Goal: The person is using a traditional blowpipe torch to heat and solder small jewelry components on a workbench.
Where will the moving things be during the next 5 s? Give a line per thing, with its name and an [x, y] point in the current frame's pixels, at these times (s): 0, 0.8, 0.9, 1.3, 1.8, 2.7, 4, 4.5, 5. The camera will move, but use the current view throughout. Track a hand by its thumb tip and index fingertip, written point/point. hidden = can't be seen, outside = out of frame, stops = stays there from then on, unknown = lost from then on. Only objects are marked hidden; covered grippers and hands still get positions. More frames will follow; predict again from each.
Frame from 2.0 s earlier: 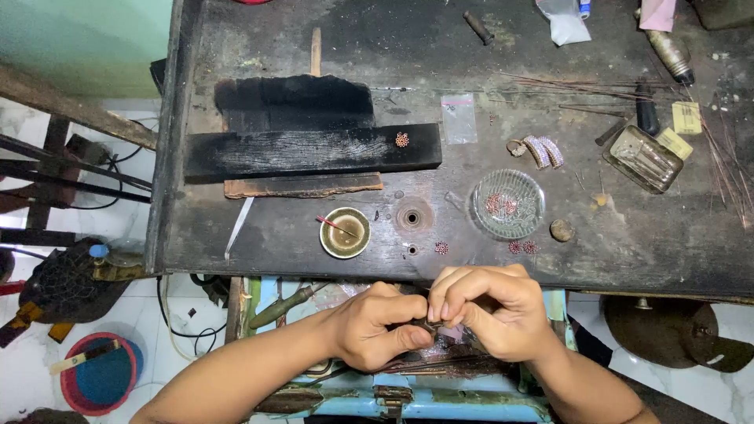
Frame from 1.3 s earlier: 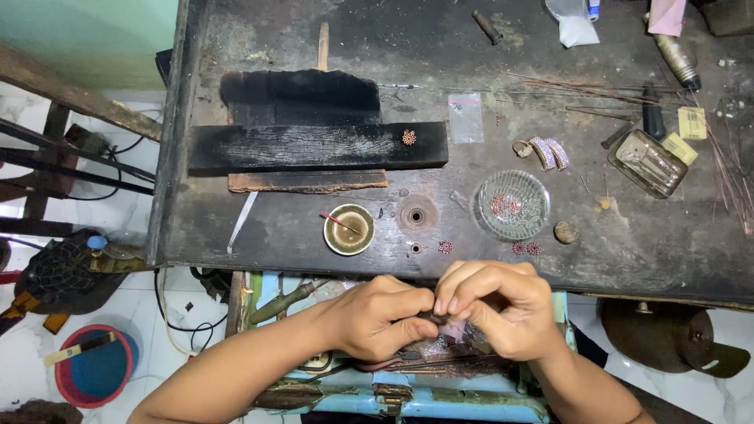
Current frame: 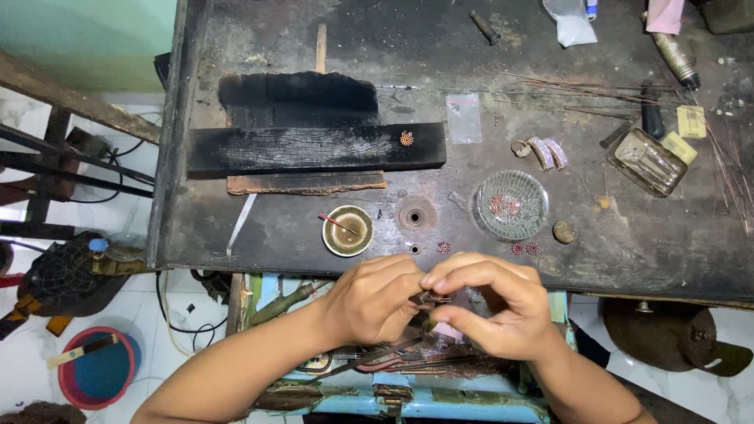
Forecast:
red-handled pliers: [422, 302] [415, 315] [415, 314] [417, 318] [417, 332] [419, 354] stops
copper flower-shaped ornament: [444, 247] [444, 247] [444, 247] [444, 247] [444, 247] [444, 247] [419, 247] stops
tiny copper wire piece: [439, 298] [427, 315] [426, 314] [428, 318] hidden hidden [437, 259] [436, 257] [430, 253]
left hand: [417, 291]/[425, 288] [412, 296]/[418, 298] [411, 296]/[415, 300] [402, 298]/[410, 297] [440, 358]/[437, 342] [423, 261]/[430, 251] [409, 254]/[421, 237] [412, 257]/[420, 244] [414, 255]/[422, 247]
right hand: [432, 318]/[441, 290] [436, 318]/[445, 315] [433, 320]/[442, 314] [435, 329]/[440, 312] [528, 260]/[539, 259] [454, 262]/[446, 230] [443, 267]/[448, 252] [442, 264]/[443, 254] [438, 257]/[435, 255]

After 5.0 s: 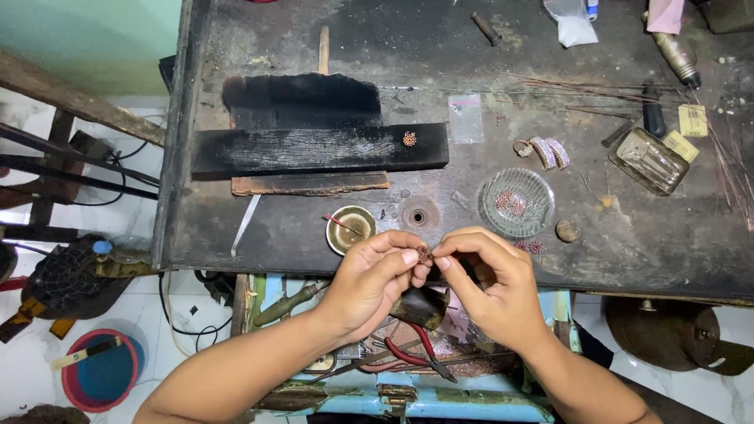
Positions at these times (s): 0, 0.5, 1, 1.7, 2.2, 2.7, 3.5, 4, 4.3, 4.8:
right hand: [440, 258]/[437, 256] [437, 263]/[447, 249] [436, 256]/[450, 256] [436, 256]/[452, 259] [434, 252]/[445, 259] [424, 258]/[426, 256] [422, 256]/[427, 254] [425, 255]/[425, 255] [420, 253]/[424, 257] [417, 253]/[423, 257]

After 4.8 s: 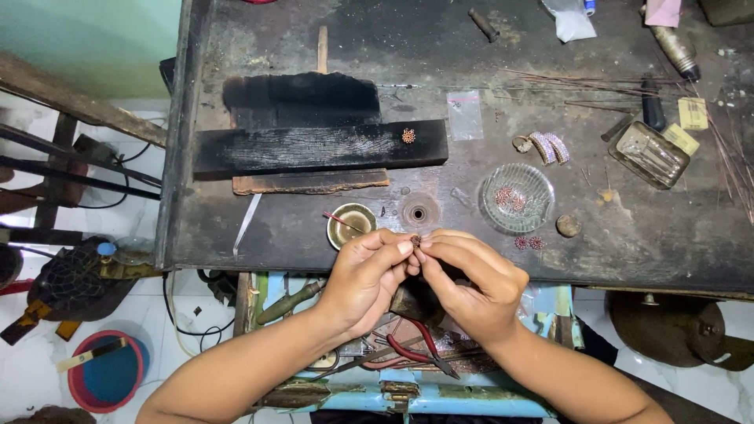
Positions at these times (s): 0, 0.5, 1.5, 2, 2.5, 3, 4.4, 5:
copper flower-shaped ornament: [416, 240] [415, 240] [463, 253] [454, 256] [453, 264] [451, 269] [452, 268] [456, 252]
left hand: [410, 246]/[415, 246] [409, 245]/[413, 248] [444, 259]/[449, 247] [432, 272]/[437, 257] [430, 282]/[435, 267] [422, 285]/[434, 267] [422, 289]/[438, 268] [440, 258]/[441, 252]
right hand: [418, 249]/[423, 253] [418, 249]/[424, 253] [460, 253]/[474, 247] [452, 257]/[467, 247] [452, 261]/[467, 257] [455, 272]/[465, 259] [456, 266]/[466, 263] [454, 257]/[473, 247]

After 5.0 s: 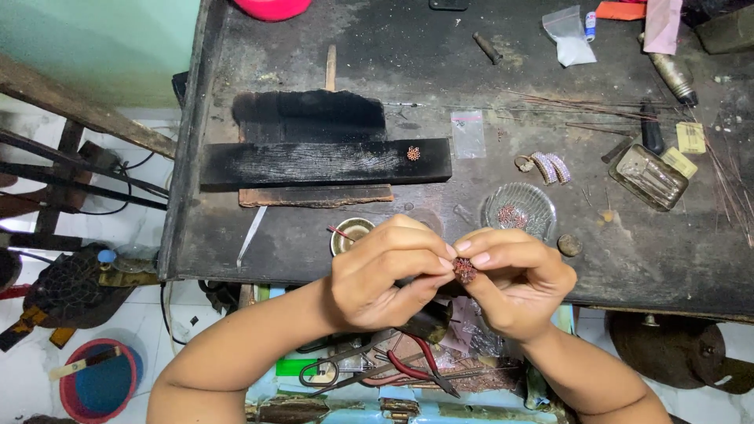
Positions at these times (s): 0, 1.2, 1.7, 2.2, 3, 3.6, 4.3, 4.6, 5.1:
copper flower-shaped ornament: [463, 270] [458, 236] [425, 248] [449, 258] [452, 275] [455, 278] stops
left hand: [449, 276]/[449, 269] [467, 319]/[430, 311] [462, 323]/[416, 309] [439, 309]/[428, 300] [437, 276]/[440, 270] [444, 268]/[445, 268] [439, 276]/[440, 276] [440, 282]/[442, 279] [441, 276]/[442, 273]
right hand: [460, 274]/[478, 264] [457, 236]/[479, 230] [439, 249]/[439, 245] [463, 259]/[461, 252] [463, 277]/[467, 272] [463, 285]/[471, 279] [470, 273]/[471, 269] [465, 273]/[462, 266] [470, 283]/[468, 273]

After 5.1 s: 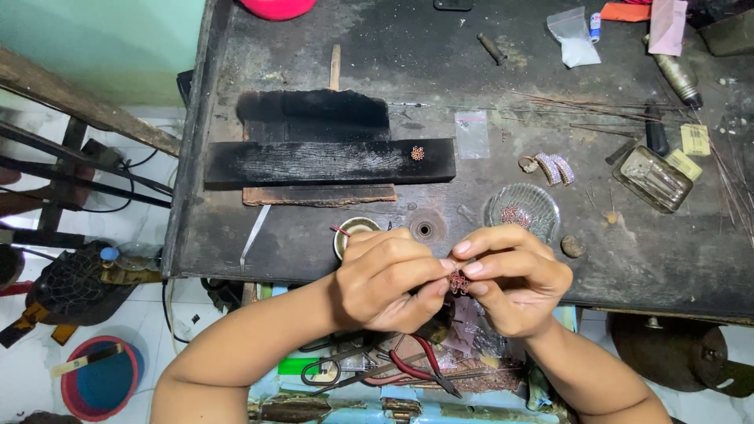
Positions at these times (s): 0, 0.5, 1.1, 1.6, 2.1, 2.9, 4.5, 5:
copper flower-shaped ornament: [458, 283] [455, 275] [466, 244] [460, 241] [438, 243] [418, 238] stops
small round brass-colored bowl: [356, 232] [356, 232] [362, 241] [380, 247] stops
thin red-handled applicator: [342, 231] [342, 231] [357, 236] [377, 245] [368, 241] stops
left hand: [446, 276]/[447, 273] [446, 268]/[446, 263] [376, 262]/[346, 207] [398, 270]/[376, 222] [353, 241]/[361, 234] [348, 238]/[352, 233] [356, 239]/[359, 247] [357, 240]/[359, 246]
right hand: [474, 283]/[472, 274] [469, 279]/[470, 269] [477, 248]/[476, 240] [471, 246]/[471, 238] [453, 241]/[452, 230] [424, 247]/[428, 228] stops

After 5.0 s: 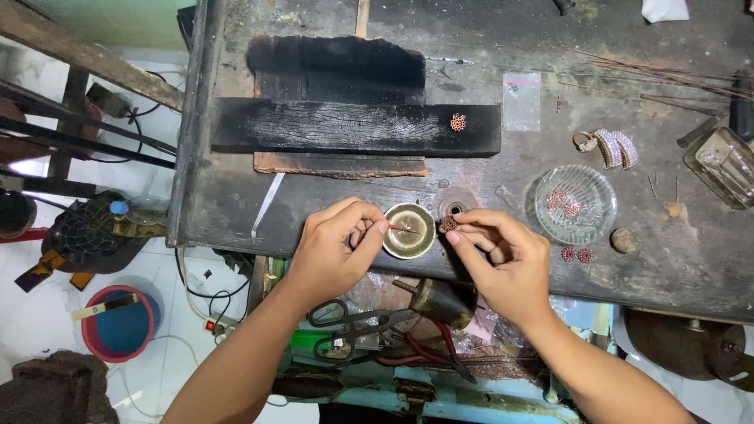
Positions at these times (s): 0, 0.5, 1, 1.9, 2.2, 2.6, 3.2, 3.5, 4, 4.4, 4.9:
copper flower-shaped ornament: [448, 224] [449, 224] [445, 226] [447, 237] [446, 241] [443, 242] stops
thin red-handled applicator: [397, 228] [397, 229] [396, 227] [400, 242] [404, 247] [409, 249] stops
left hand: [380, 224]/[381, 231] [379, 223]/[382, 232] [380, 221]/[382, 231] [382, 233]/[388, 239] [387, 245]/[390, 246] [394, 249]/[396, 251] [394, 253]/[399, 253] stops
right hand: [455, 234]/[461, 218] [454, 234]/[458, 219] [454, 237]/[459, 219] [449, 246]/[456, 230] [444, 247]/[452, 235] [446, 247]/[450, 239] stops

